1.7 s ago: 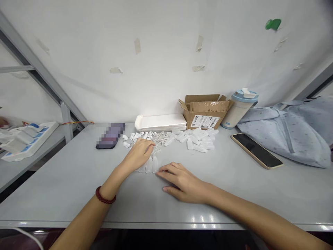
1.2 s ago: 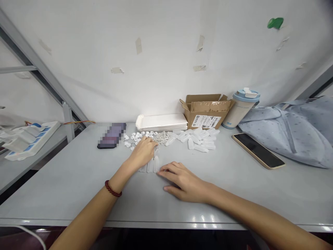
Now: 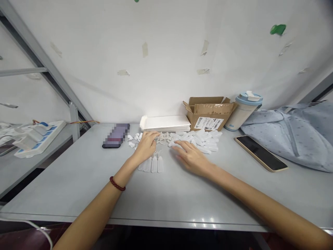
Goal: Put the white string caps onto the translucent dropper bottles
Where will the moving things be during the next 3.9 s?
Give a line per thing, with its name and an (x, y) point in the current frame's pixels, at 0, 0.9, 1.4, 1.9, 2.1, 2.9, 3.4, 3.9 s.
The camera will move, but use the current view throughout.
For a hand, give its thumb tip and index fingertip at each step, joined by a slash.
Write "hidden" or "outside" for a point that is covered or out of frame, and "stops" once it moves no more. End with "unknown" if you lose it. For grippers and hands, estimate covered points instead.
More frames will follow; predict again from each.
translucent dropper bottle: (173, 144) (180, 151) (175, 157) (172, 157) (171, 156) (175, 153) (175, 154) (177, 156)
white string cap: hidden (156, 141) (153, 136) (153, 136) (153, 136) (167, 149) (169, 149) (173, 152)
left hand: (152, 141)/(162, 134) (156, 142)/(161, 139) (153, 136)/(155, 137) (155, 135)/(154, 137) (156, 136)/(155, 136) (171, 148)/(171, 148) (173, 149)/(172, 151) (175, 152)/(175, 154)
right hand: (178, 155)/(172, 150) (183, 152)/(176, 151) (176, 160)/(172, 156) (175, 161)/(171, 157) (175, 160)/(172, 156) (177, 158)/(174, 152) (177, 159)/(174, 154) (178, 160)/(175, 155)

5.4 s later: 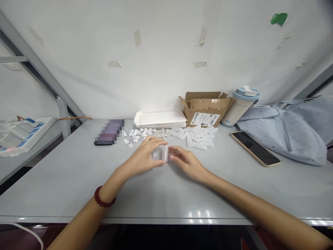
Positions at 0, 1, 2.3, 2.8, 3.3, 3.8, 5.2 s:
translucent dropper bottle: (165, 154) (161, 161) stops
white string cap: (165, 146) (162, 153) stops
left hand: (165, 161)/(169, 145) (161, 169)/(165, 153) (149, 141)/(150, 141) (143, 143)/(144, 143) (142, 144)/(142, 144) (138, 135)/(144, 133) (138, 139)/(149, 135)
right hand: (171, 156)/(166, 149) (169, 167)/(162, 160) (167, 169)/(163, 168) (167, 171)/(163, 168) (166, 172)/(162, 169) (167, 169)/(164, 168) (176, 136)/(172, 136)

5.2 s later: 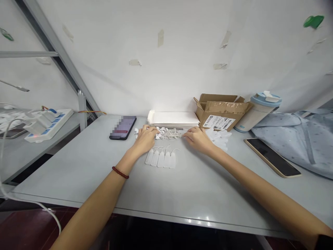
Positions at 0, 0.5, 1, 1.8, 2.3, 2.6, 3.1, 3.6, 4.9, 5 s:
translucent dropper bottle: (185, 135) (192, 137) (191, 138) (188, 141) (184, 146) (184, 145) (184, 147) (186, 152) stops
white string cap: hidden hidden (154, 132) (157, 127) (174, 142) (176, 142) (178, 142) (183, 145) stops
left hand: (150, 137)/(160, 134) (148, 134)/(154, 131) (155, 135)/(155, 135) (157, 129)/(159, 127) (175, 142)/(173, 141) (179, 145)/(176, 142) (180, 146)/(177, 143) (182, 149)/(184, 146) (180, 149)/(182, 148) (179, 149)/(183, 149)
right hand: (187, 136)/(183, 137) (200, 141)/(195, 138) (198, 144)/(194, 141) (196, 147)/(191, 143) (193, 151)/(188, 147) (194, 150)/(189, 145) (189, 155)/(186, 147) (185, 160)/(183, 144) stops

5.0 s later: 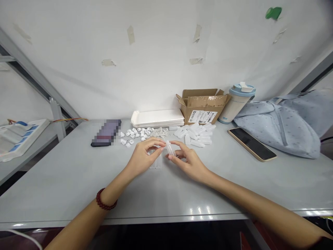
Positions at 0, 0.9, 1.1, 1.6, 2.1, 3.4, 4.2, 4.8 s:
translucent dropper bottle: (170, 149) (170, 153) (169, 153) (164, 159) (165, 160) stops
white string cap: (167, 142) (171, 145) (170, 146) (166, 150) (165, 152) stops
left hand: (163, 148)/(166, 148) (173, 161)/(175, 146) (172, 161)/(175, 146) (162, 165)/(170, 150) (162, 167)/(170, 150) (161, 167)/(170, 155) (163, 168)/(170, 154) (140, 136)/(144, 135)
right hand: (170, 157)/(168, 143) (170, 153)/(167, 147) (169, 154)/(166, 148) (171, 157)/(166, 156) (171, 158)/(165, 158) (170, 158)/(166, 157) (170, 158)/(166, 157) (181, 142)/(177, 140)

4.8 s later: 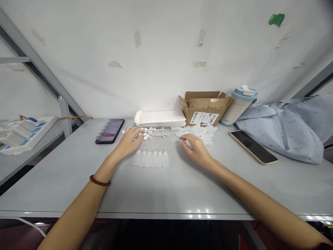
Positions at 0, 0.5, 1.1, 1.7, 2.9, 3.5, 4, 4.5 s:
translucent dropper bottle: hidden hidden (180, 136) (181, 138) (171, 147) (173, 148) (173, 151) (174, 152)
white string cap: hidden hidden hidden (146, 133) (163, 143) (166, 145) (168, 147) (168, 148)
left hand: (142, 135)/(147, 134) (147, 139)/(153, 141) (144, 135)/(147, 125) (145, 137)/(150, 129) (164, 143)/(164, 141) (168, 145)/(168, 146) (168, 147)/(168, 150) (169, 149)/(169, 149)
right hand: (182, 142)/(178, 140) (180, 142)/(178, 135) (184, 141)/(180, 136) (185, 141)/(178, 139) (173, 152)/(170, 145) (173, 152)/(173, 140) (172, 154)/(167, 146) (173, 155)/(167, 146)

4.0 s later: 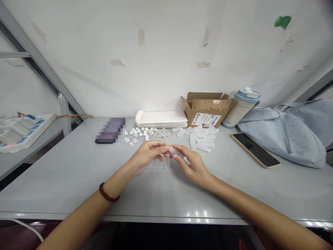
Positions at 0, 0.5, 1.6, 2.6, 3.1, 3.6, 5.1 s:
translucent dropper bottle: (175, 152) (176, 153) (176, 156) (173, 160) stops
left hand: (170, 148)/(170, 151) (171, 150)/(171, 150) (178, 163)/(180, 149) (172, 168)/(175, 149) (171, 168)/(174, 150) (172, 169)/(174, 150) (152, 141)/(162, 137)
right hand: (174, 156)/(169, 147) (175, 156)/(169, 147) (175, 150)/(174, 147) (178, 154)/(174, 156) (178, 155)/(173, 157) (178, 155)/(173, 157) (188, 140)/(180, 138)

